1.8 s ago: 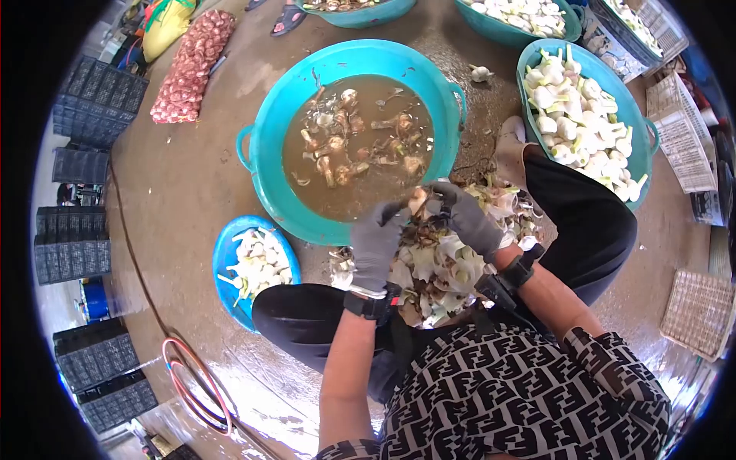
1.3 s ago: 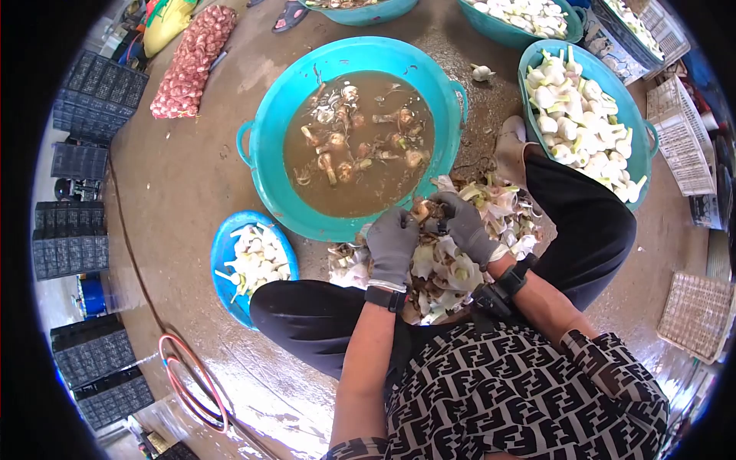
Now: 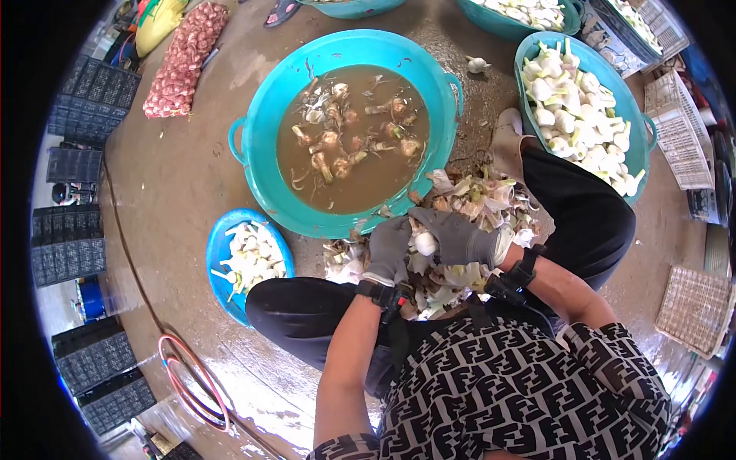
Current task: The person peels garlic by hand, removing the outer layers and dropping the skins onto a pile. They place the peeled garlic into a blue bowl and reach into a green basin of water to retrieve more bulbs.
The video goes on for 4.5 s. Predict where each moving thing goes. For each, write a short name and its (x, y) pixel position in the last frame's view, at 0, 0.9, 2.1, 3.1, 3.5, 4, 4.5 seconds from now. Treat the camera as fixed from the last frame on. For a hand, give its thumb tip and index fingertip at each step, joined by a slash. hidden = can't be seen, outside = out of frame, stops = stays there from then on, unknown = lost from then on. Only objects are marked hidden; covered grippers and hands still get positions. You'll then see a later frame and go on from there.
garlic bulb: (423, 240) (427, 208) (470, 206) hidden hidden hidden hidden
garlic bulb: (340, 167) (340, 167) (340, 167) (340, 167) (367, 182) (412, 210) (404, 202)
left hand: (411, 223)/(408, 222) (403, 203)/(419, 200) (456, 219)/(454, 208) (332, 182)/(328, 182) (385, 190)/(370, 196) (426, 224)/(407, 191) (397, 202)/(403, 198)
right hand: (432, 254)/(414, 211) (453, 192)/(447, 188) (460, 189)/(443, 174) (470, 169)/(458, 155) (389, 205)/(398, 189) (420, 201)/(427, 206) (429, 210)/(429, 195)

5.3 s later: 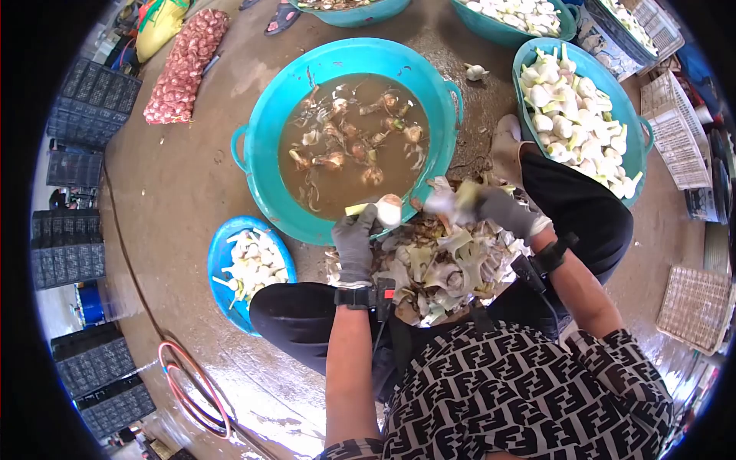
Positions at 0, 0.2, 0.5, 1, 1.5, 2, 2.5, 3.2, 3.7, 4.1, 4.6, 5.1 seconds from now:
garlic bulb: (388, 209) (407, 212) (422, 220) (384, 206) hidden hidden hidden hidden hidden hidden hidden hidden
garlic bulb: (371, 175) (371, 175) (371, 175) (371, 175) (371, 175) (403, 178) (427, 210) (417, 205) (419, 210) (364, 194) (436, 215) hidden
left hand: (373, 205)/(374, 204) (399, 208)/(392, 202) (417, 215)/(409, 207) (373, 208)/(382, 200) (382, 173)/(359, 167) (409, 197)/(396, 171) (431, 228)/(418, 185) (399, 204)/(409, 204) (404, 202)/(402, 199) (342, 203)/(353, 192) (398, 199)/(397, 202) (342, 178)/(329, 165)
right hand: (469, 206)/(463, 197) (430, 211)/(434, 197) (436, 209)/(441, 203) (434, 216)/(432, 202) (557, 133)/(534, 116) (433, 188)/(433, 181) (436, 209)/(440, 213) (440, 216)/(433, 203) (457, 226)/(456, 206) (493, 213)/(485, 198) (434, 225)/(429, 202) (499, 155)/(485, 145)

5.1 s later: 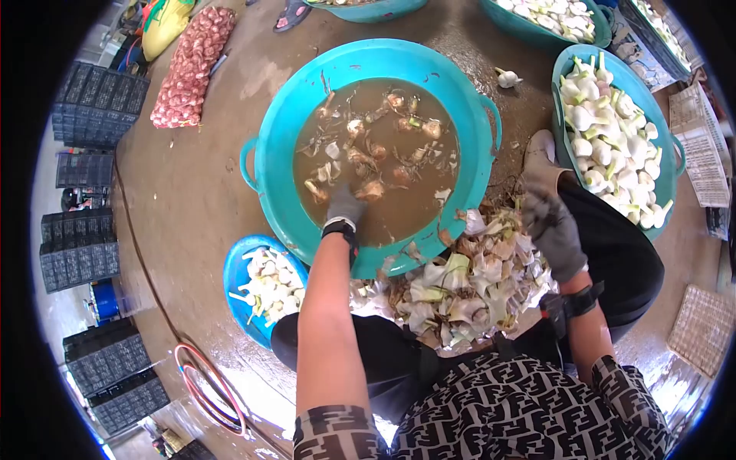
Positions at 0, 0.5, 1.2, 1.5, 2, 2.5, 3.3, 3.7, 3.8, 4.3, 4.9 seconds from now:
garlic bulb: (371, 190) (415, 247) (446, 264) (442, 257) (442, 260) (440, 271) (445, 263) (452, 275) (435, 269) (446, 260) hidden
left hand: (364, 202)/(350, 186) (411, 237)/(392, 238) (453, 274)/(443, 247) (440, 268)/(441, 243) (419, 249)/(441, 245) (418, 259)/(442, 253) (443, 264)/(433, 253) (433, 271)/(433, 257) (413, 269)/(412, 253) (428, 257)/(428, 243) (425, 165)/(400, 150)
right hand: (543, 204)/(529, 189) (429, 249)/(432, 224) (465, 259)/(463, 256) (462, 255)/(465, 243) (459, 259)/(462, 245) (478, 277)/(470, 273) (457, 253)/(460, 240) (490, 249)/(495, 241) (497, 255)/(501, 247) (461, 256)/(448, 248) (532, 188)/(511, 182)

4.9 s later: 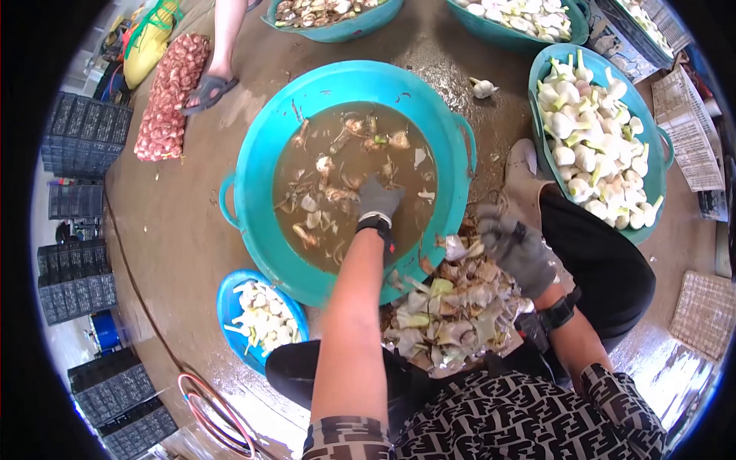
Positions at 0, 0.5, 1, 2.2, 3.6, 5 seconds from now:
garlic bulb: (400, 256) (410, 250) (439, 310) (445, 324) (445, 324) (443, 335)
left hand: (401, 192)/(375, 177) (397, 227)/(413, 239) (408, 292)/(403, 270) (426, 303)/(416, 298) (425, 294)/(421, 294) (422, 310)/(427, 313)
right hand: (508, 215)/(486, 210) (451, 261)/(450, 232) (443, 292)/(435, 265) (449, 308)/(450, 279) (444, 320)/(436, 290) (454, 309)/(451, 291)

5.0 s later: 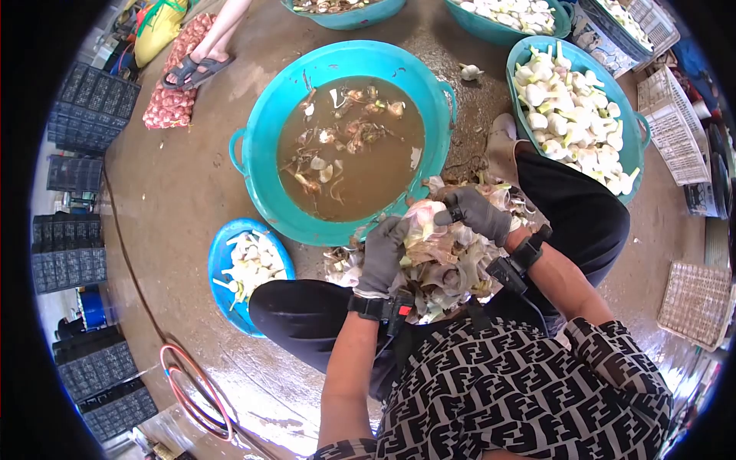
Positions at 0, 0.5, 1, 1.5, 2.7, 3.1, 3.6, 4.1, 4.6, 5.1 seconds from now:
garlic bulb: (423, 216) (425, 201) (417, 205) (467, 161) hidden hidden hidden hidden hidden hidden
garlic bulb: hidden hidden hidden hidden (353, 172) (417, 198) (417, 217) (417, 220) (411, 210) (406, 207)
left hand: (406, 222)/(411, 228) (395, 212)/(412, 212) (413, 218)/(414, 217) (420, 251)/(410, 233) (360, 176)/(355, 167) (421, 206)/(407, 181) (430, 223)/(410, 196) (397, 211)/(412, 200) (420, 216)/(403, 195) (409, 204)/(409, 203)
right hand: (435, 219)/(432, 206) (436, 208)/(425, 195) (431, 205)/(426, 186) (478, 157)/(464, 152) (438, 170)/(432, 168) (424, 189)/(423, 193) (426, 210)/(431, 213) (422, 207)/(424, 212) (426, 208)/(424, 212) (425, 214)/(426, 202)

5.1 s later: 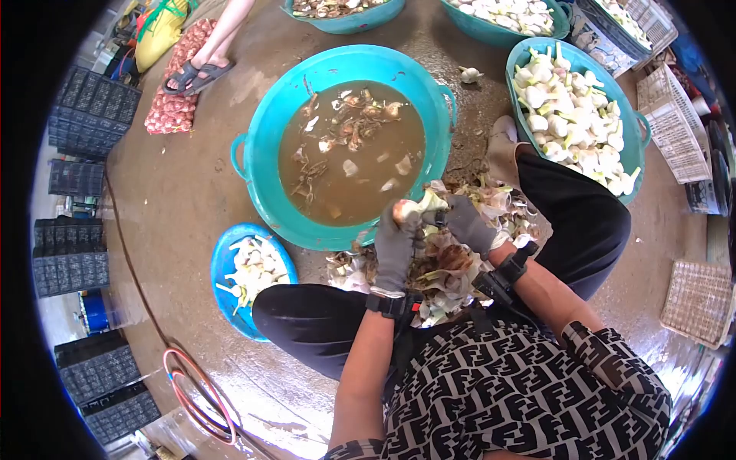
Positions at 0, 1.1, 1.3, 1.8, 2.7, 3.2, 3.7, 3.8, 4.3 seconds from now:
garlic bulb: (407, 212) (412, 213) (413, 212) (403, 214) (419, 218) (427, 217) (431, 229) stops
left hand: (410, 209)/(410, 207) (422, 220)/(405, 200) (420, 219)/(407, 202) (386, 215)/(388, 215) (399, 238)/(409, 223) (413, 222)/(413, 212) (386, 224)/(380, 219) (392, 223)/(384, 214) (414, 226)/(412, 218)
right hand: (426, 218)/(428, 206) (434, 216)/(431, 196) (435, 211)/(433, 209) (474, 199)/(470, 193) (451, 207)/(459, 197) (430, 229)/(426, 209) (441, 235)/(424, 211) (442, 232)/(426, 212) (433, 237)/(431, 225)

